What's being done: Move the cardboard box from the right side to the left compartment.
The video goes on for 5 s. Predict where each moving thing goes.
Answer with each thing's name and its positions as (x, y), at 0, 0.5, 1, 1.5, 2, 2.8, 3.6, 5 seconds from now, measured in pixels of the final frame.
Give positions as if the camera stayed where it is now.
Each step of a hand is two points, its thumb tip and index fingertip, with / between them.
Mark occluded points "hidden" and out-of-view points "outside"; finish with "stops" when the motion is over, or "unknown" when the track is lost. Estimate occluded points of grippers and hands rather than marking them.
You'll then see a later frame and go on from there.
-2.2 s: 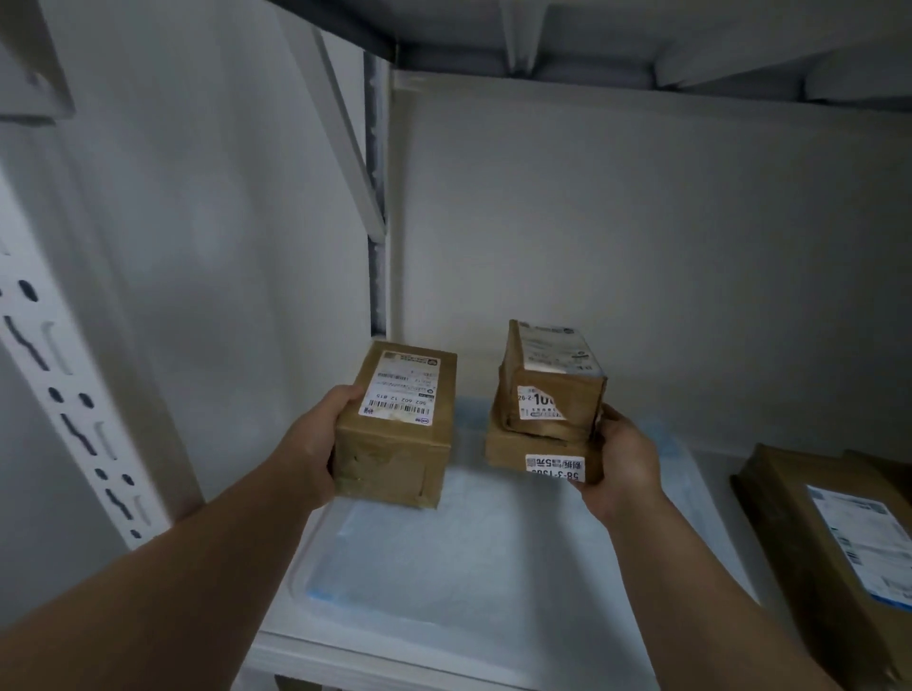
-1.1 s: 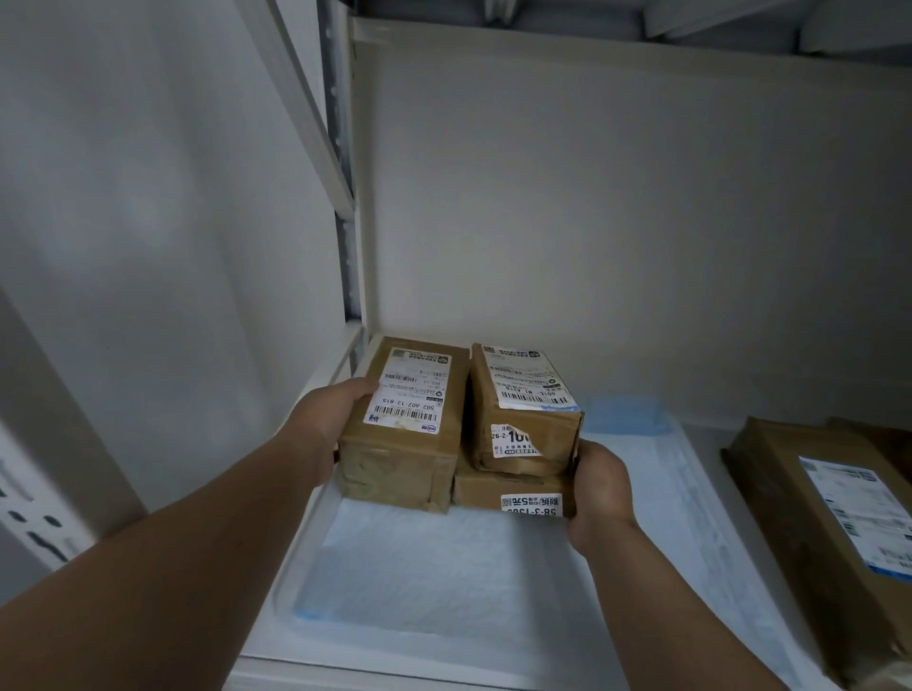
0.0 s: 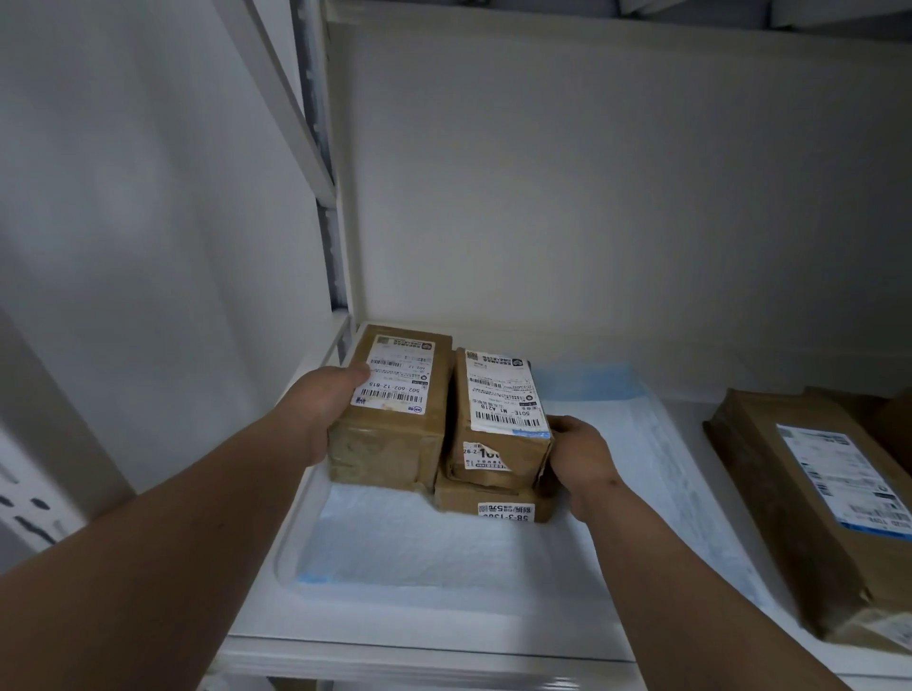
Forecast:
tall brown box with white shipping label: (392, 407) (394, 410) (401, 420) (378, 383) stops
small brown box with torn 100 sticker: (499, 416) (508, 416) (501, 418) (506, 414) (541, 346) (576, 392) (592, 388) (592, 388)
long brown box with blue-edged label and 3004 sticker: (815, 506) (815, 506) (815, 506) (815, 506) (815, 506) (815, 506) (904, 542) (800, 398)
left hand: (373, 370)/(381, 387) (374, 382)/(382, 397) (452, 365)/(421, 343) (495, 443)/(480, 353) (532, 361)/(519, 305) (520, 398)/(523, 375) (704, 436)/(686, 401) (687, 401)/(724, 364)
right hand: (544, 439)/(526, 427) (549, 435)/(528, 429) (502, 365)/(510, 380) (539, 385)/(516, 412) (552, 349)/(551, 336) (602, 386)/(591, 381) (799, 410)/(783, 401) (821, 417)/(788, 386)

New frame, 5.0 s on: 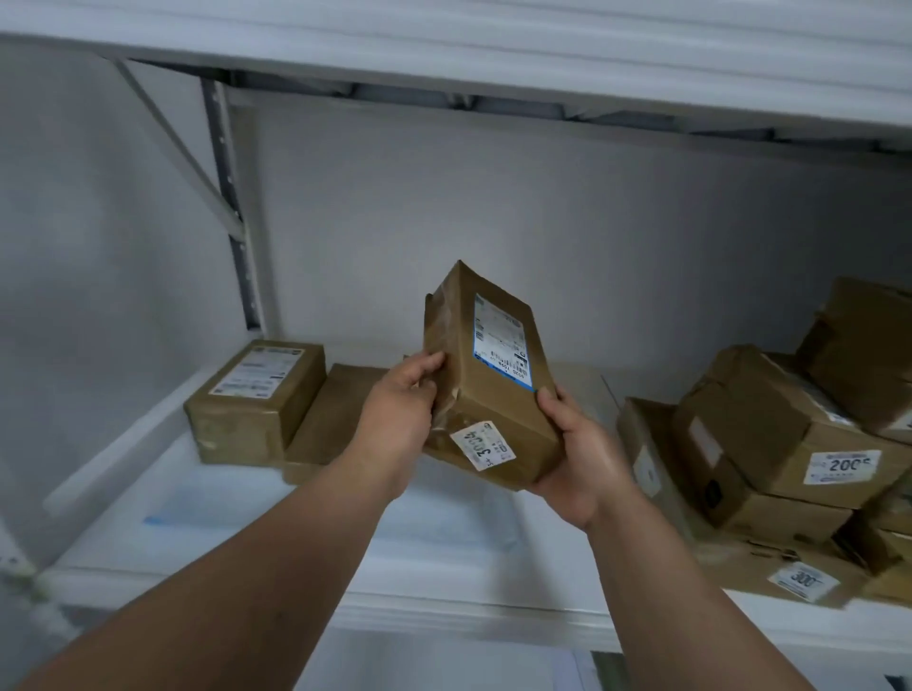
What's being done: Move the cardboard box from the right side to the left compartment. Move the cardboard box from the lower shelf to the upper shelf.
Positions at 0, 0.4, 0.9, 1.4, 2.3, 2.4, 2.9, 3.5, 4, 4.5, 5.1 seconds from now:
long brown box with blue-edged label and 3004 sticker: (489, 373) (358, 369) (356, 382) (346, 394) (351, 392) (349, 397) (345, 391) (357, 400) stops
small worn box with blue-and-white barcode label: (862, 378) (862, 378) (862, 378) (862, 378) (862, 378) (862, 378) (862, 378) (862, 378) (850, 381) (839, 344) (706, 332)
slim taped box with white-and-blue shipping label: (872, 316) (872, 316) (872, 316) (872, 316) (872, 316) (872, 316) (872, 316) (872, 316) outside outside (772, 294)
left hand: (428, 380)/(451, 352) (305, 329)/(326, 357) (312, 353)/(319, 345) (300, 385)/(313, 358) (323, 363)/(328, 349) (323, 366)/(326, 354) (455, 364)/(435, 346) (711, 405)/(681, 391) (805, 379)/(762, 361) (774, 365)/(735, 353) (797, 358)/(711, 310)
right hand: (531, 395)/(523, 375) (397, 371)/(394, 366) (389, 384)/(388, 385) (366, 394)/(370, 384) (356, 394)/(392, 366) (353, 390)/(390, 365) (474, 391)/(477, 380) (835, 401)/(827, 376) (886, 366)/outside outside (834, 380)/(838, 346)

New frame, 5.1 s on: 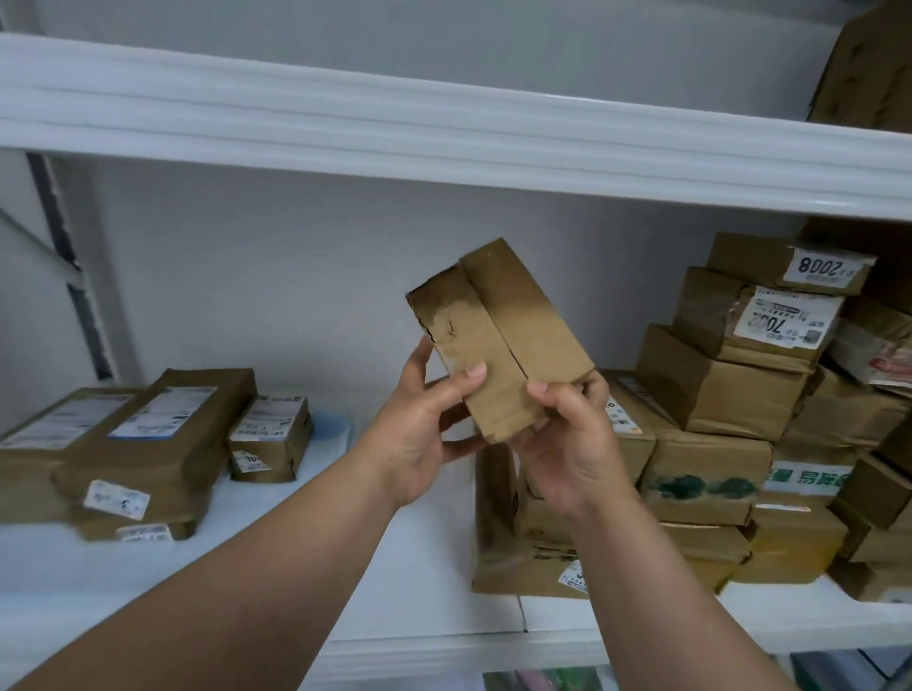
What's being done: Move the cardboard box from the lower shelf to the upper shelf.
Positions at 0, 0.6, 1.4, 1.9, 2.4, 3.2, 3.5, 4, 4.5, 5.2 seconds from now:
small worn box with blue-and-white barcode label: (470, 353) (373, 375) (142, 371) (271, 376) (278, 401) (268, 401) stops
slim taped box with white-and-blue shipping label: (527, 316) (468, 348) (398, 382) (355, 360) (330, 358) (318, 367) (312, 381) (266, 420) (258, 485) (238, 441)
left hand: (490, 372)/(457, 334) (342, 397)/(370, 380) (104, 368)/(122, 381) (235, 347)/(223, 363) (238, 392)/(238, 393) (243, 347)/(250, 341) (229, 364)/(241, 349) (163, 372)/(206, 378) (197, 455)/(217, 445) (174, 424)/(194, 407)
right hand: (525, 388)/(552, 359) (443, 398)/(430, 385) (328, 401)/(367, 410) (311, 362)/(337, 377) (295, 360)/(320, 370) (325, 379)/(281, 390) (317, 401)/(263, 408) (191, 476)/(297, 414) (243, 504)/(244, 494) (165, 491)/(210, 443)

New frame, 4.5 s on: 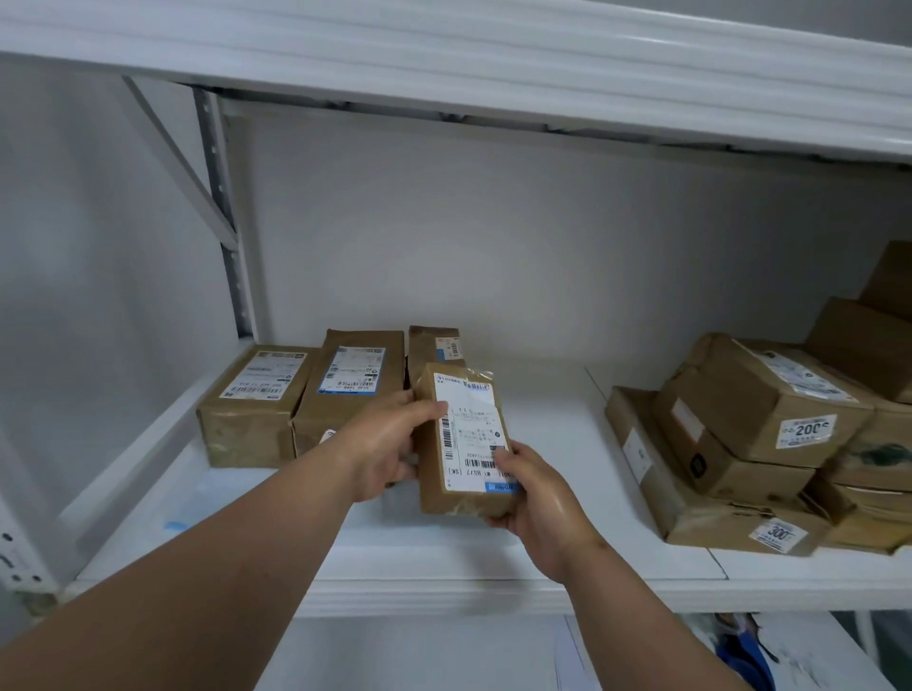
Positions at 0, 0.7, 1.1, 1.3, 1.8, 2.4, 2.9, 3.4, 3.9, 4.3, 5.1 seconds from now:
slim taped box with white-and-blue shipping label: (465, 439) (483, 398) (561, 396) (776, 393) outside outside outside outside stops
left hand: (446, 408)/(451, 400) (473, 378)/(471, 363) (563, 388)/(531, 344) (818, 393)/(763, 313) outside outside outside outside outside outside outside
right hand: (493, 454)/(481, 445) (509, 436)/(498, 396) (621, 465)/(597, 397) (898, 476)/(853, 406) outside outside outside outside outside outside outside

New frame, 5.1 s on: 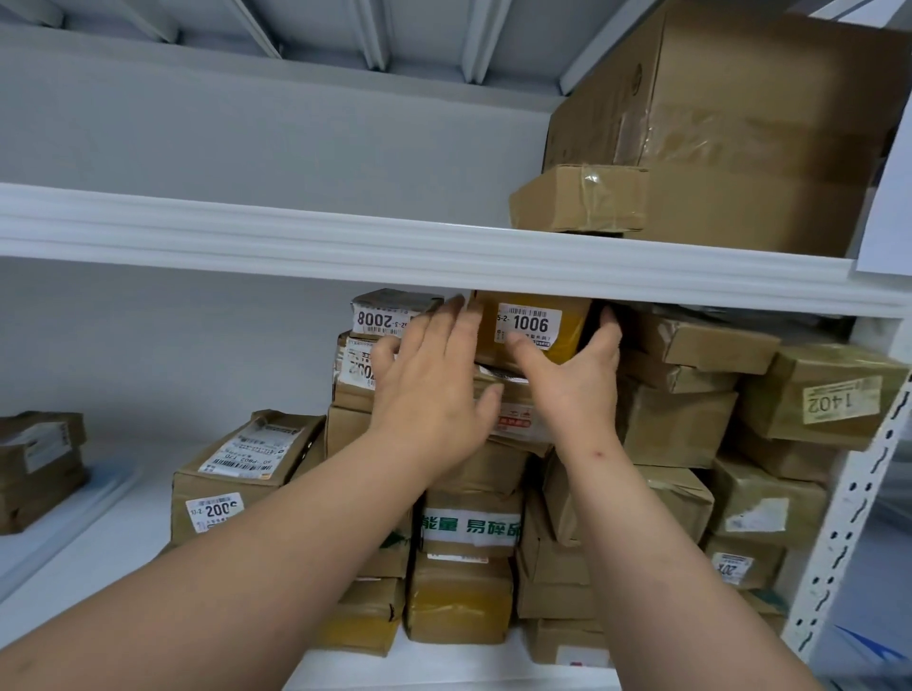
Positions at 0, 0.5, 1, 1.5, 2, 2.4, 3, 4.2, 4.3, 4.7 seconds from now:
yellow-taped box with 1006 sticker: (532, 331) (546, 341) (558, 355) (562, 379) (583, 397) (584, 394) (711, 363) (494, 172) (490, 174) (481, 169)
brown box with red-printed white tape: (513, 413) (513, 413) (513, 413) (525, 457) (500, 426) (490, 418) (475, 416) (341, 163) (348, 168) (340, 167)
left hand: (501, 375)/(476, 298) (525, 383)/(492, 299) (493, 407)/(495, 304) (536, 464)/(531, 342) (474, 408)/(447, 388) (502, 410)/(459, 420) (383, 424)/(400, 412) (295, 131)/(267, 123) (302, 140)/(271, 111) (310, 165)/(256, 96)
right hand: (509, 329)/(597, 305) (546, 352)/(602, 308) (572, 353)/(624, 319) (646, 361)/(622, 364) (639, 420)/(616, 398) (666, 437)/(622, 405) (847, 489)/(694, 404) (515, 162)/(571, 84) (508, 162)/(547, 81) (501, 188)/(533, 150)

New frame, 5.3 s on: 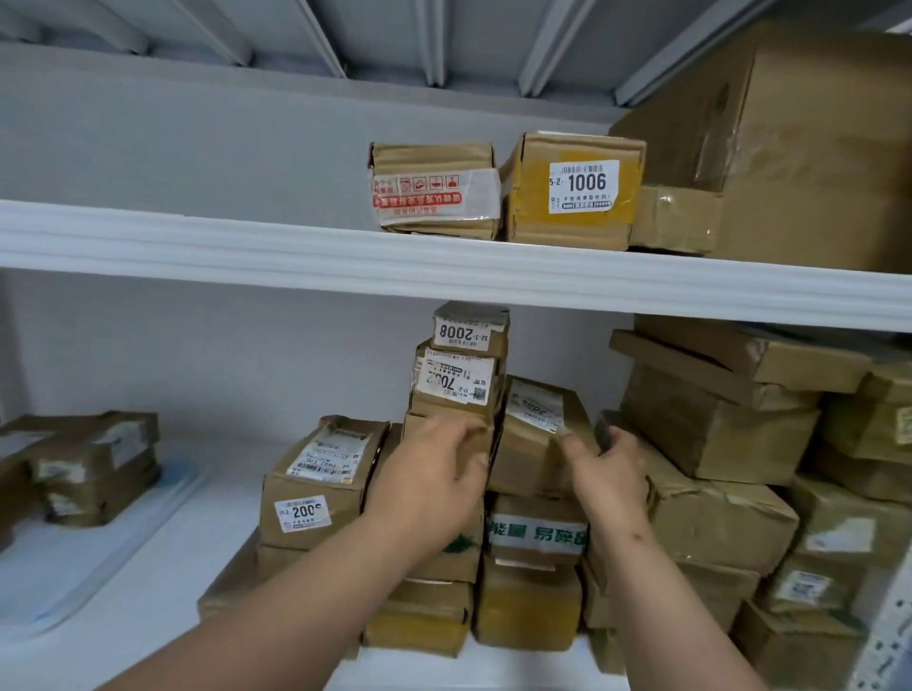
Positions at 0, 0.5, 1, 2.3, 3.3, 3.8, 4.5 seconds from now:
crumpled brown box with 2004 label: (539, 435) (554, 421) (578, 424) (31, 64) (278, 159) stops
left hand: (487, 447)/(484, 409) (526, 458)/(491, 413) (532, 445)/(517, 437) outside (223, 174)/(205, 128) (319, 400)/(323, 350) (418, 309)/(421, 315)
right hand: (561, 425)/(605, 425) (561, 440)/(606, 445) (599, 458)/(638, 438) (97, 275)/(245, 167) (322, 185)/(328, 164) (481, 415)/(492, 397) (510, 314)/(504, 329)

